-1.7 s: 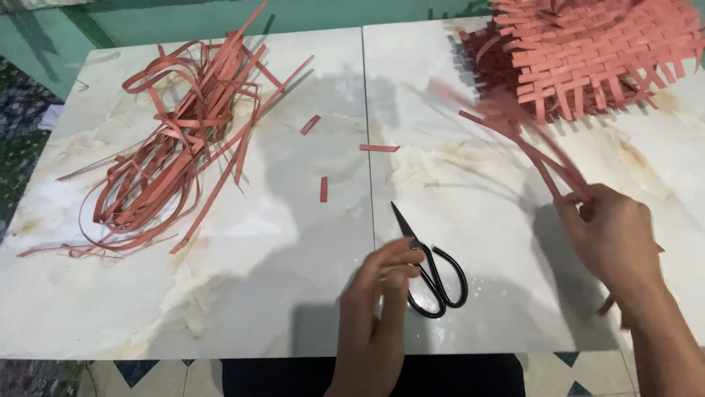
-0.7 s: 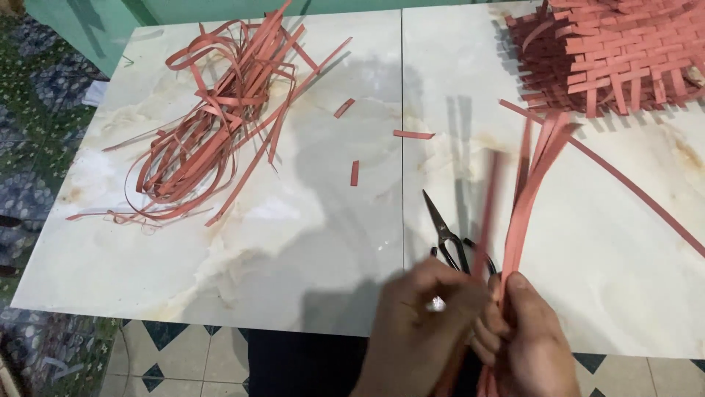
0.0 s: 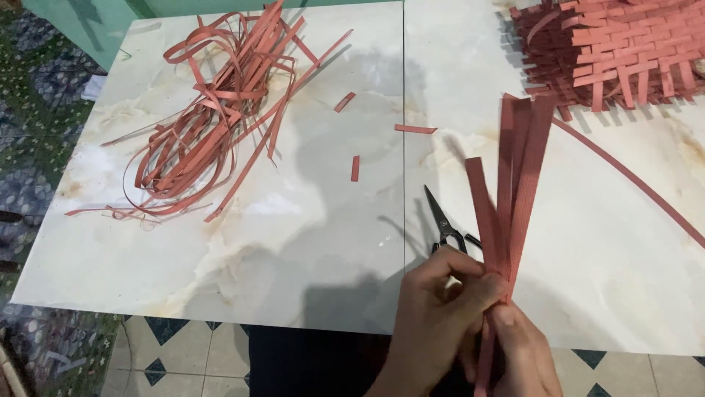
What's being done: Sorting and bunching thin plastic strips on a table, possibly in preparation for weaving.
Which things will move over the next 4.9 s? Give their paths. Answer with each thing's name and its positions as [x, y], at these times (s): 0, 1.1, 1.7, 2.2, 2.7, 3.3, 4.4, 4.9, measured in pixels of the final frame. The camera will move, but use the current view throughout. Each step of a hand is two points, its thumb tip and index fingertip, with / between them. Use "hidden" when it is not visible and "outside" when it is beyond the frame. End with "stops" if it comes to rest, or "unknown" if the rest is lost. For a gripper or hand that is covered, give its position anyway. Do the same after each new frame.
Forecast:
bunch of red plastic strips: [502, 259] [495, 292] [481, 280] [490, 280] [486, 264] [470, 254] [584, 274] [595, 238]
left hand: [506, 282]/[490, 295] [505, 288]/[525, 264] [507, 260]/[498, 254] [502, 252]/[526, 236] [489, 242]/[528, 239] [469, 227]/[496, 277] [566, 353]/[530, 313] [532, 362]/[498, 346]

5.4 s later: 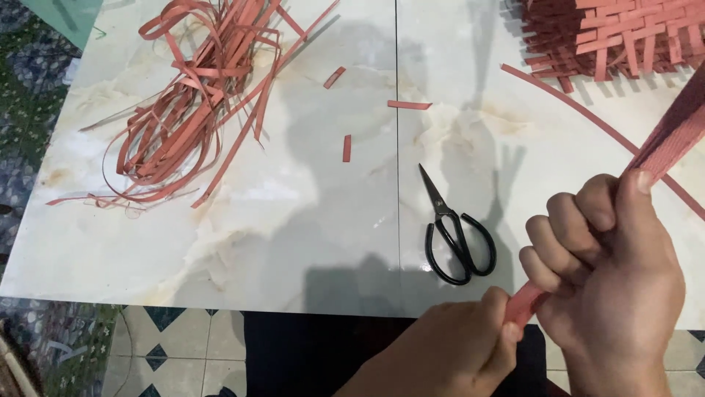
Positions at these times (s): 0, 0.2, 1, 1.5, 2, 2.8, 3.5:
bunch of red plastic strips: [611, 210] [607, 200] [548, 180] [489, 194] [417, 223] [448, 250] [393, 285]
left hand: [516, 332]/[483, 343] [522, 327]/[478, 340] [521, 303]/[515, 349] [445, 257]/[458, 260] [408, 206]/[425, 219] [521, 313]/[503, 296] [455, 304]/[453, 324]
right hand: [636, 170]/[607, 240] [621, 163]/[602, 238] [545, 158]/[550, 225] [485, 203]/[513, 256] [459, 269]/[447, 300] [495, 302]/[499, 305] [602, 333]/[588, 278]

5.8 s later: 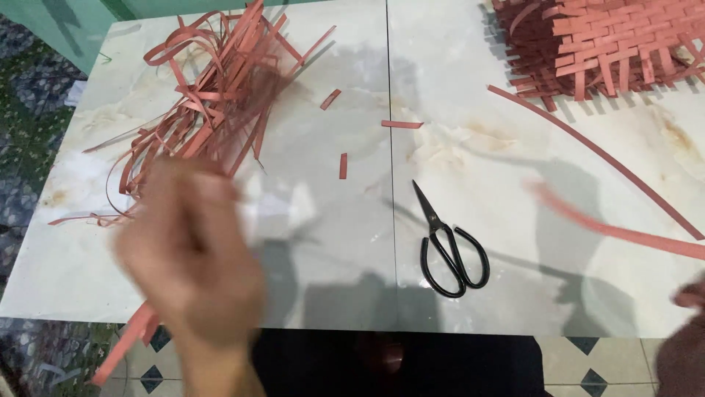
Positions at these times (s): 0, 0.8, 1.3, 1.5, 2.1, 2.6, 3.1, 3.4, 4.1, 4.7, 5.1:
bunch of red plastic strips: [198, 215] [429, 273] [431, 278] [430, 276] [422, 271] [422, 275] [450, 278] [472, 295] [516, 299] [554, 293] [563, 294]
left hand: [229, 199]/[249, 221] [482, 284]/[468, 294] [471, 292]/[479, 292] [473, 288]/[479, 289] [470, 290]/[472, 284] [487, 286]/[469, 293] [497, 283]/[469, 283] [509, 307]/[489, 305] [526, 317]/[504, 299] [515, 322]/[489, 326] [511, 350]/[479, 342]
right hand: [669, 291]/[658, 299] [563, 277]/[541, 260] [602, 288]/[580, 280] [601, 289]/[577, 288] [631, 317]/[597, 282] [592, 261]/[576, 256] [608, 238]/[589, 251] [608, 261]/[572, 229] [637, 251]/[562, 282] [683, 225]/[669, 264] [663, 187]/[638, 246]

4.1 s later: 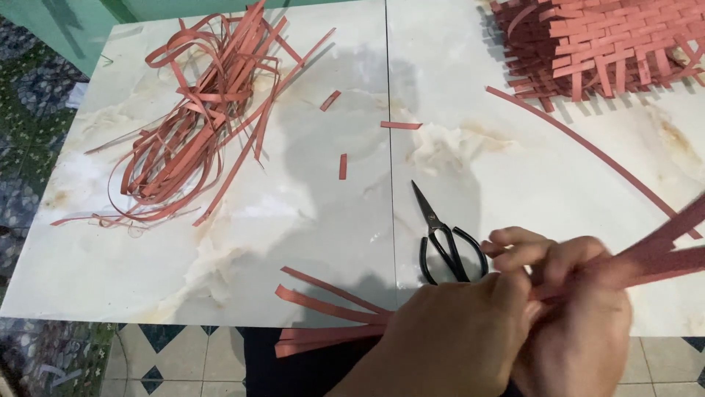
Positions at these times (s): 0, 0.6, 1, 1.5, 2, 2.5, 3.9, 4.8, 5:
bunch of red plastic strips: [518, 300] [556, 294] [565, 295] [577, 284] [585, 277] [588, 262] [554, 249] [487, 302] [477, 297]
left hand: [528, 318]/[506, 301] [517, 323]/[492, 327] [514, 351]/[481, 344] [508, 347]/[519, 363] [525, 347]/[487, 347] [513, 329]/[492, 357] outside/[511, 387] [455, 250]/[481, 289] [455, 260]/[457, 280]
right hand: [638, 252]/[564, 283] [683, 227]/[670, 266] [664, 189]/[639, 248] [688, 169]/[642, 236] [672, 170]/[674, 229] [700, 150]/[666, 213] [560, 210]/[558, 272] unknown

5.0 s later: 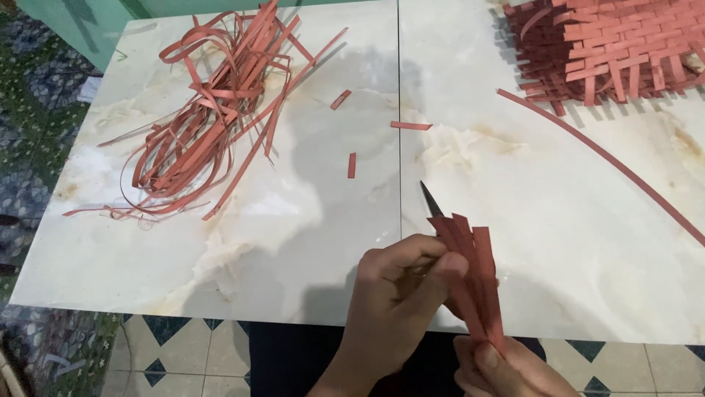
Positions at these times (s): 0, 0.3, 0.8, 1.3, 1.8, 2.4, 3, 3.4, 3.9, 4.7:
bunch of red plastic strips: [479, 298] [480, 299] [492, 297] [491, 293] [485, 290] [490, 288] [499, 293] [488, 309] [483, 310] [486, 318]
left hand: [459, 260]/[460, 280] [464, 265]/[449, 257] [454, 253]/[452, 265] [458, 262]/[467, 274] [480, 257]/[481, 233] [499, 265]/[504, 283] [508, 283]/[502, 312] [476, 243]/[502, 256] [474, 236]/[473, 198] [474, 244]/[479, 234]
right hand: [475, 338]/[486, 381] [468, 322]/[482, 372] [480, 311]/[494, 361] [475, 312]/[478, 368] [460, 330]/[477, 379] [452, 297]/[433, 352] [508, 326]/[473, 330] [505, 316]/[505, 388] [498, 324]/[499, 388] [503, 320]/[503, 384]

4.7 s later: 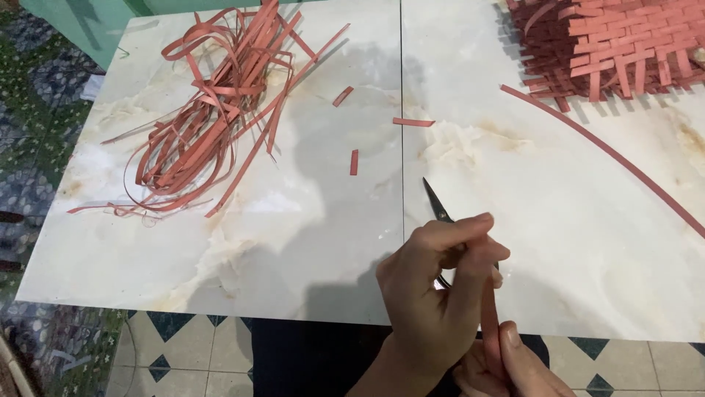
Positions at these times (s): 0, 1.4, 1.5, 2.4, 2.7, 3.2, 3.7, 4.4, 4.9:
bunch of red plastic strips: [489, 314] [483, 315] [483, 315] [602, 295] [600, 268] [592, 269] [610, 254] [591, 276] [593, 285]
left hand: [478, 240]/[483, 230] [480, 246]/[507, 291] [477, 244]/[499, 307] [533, 326]/[536, 356] [538, 363]/[486, 335] [525, 339]/[492, 361] [547, 333]/[524, 344] [533, 389]/outside outside
right hand: [506, 317]/[506, 380] [499, 320]/[465, 350] [493, 313]/[461, 324] [701, 223]/[652, 291] [660, 199]/[628, 266] [698, 201]/[624, 256] [682, 202]/[617, 263] [691, 138]/[652, 219] [683, 148]/[661, 217]

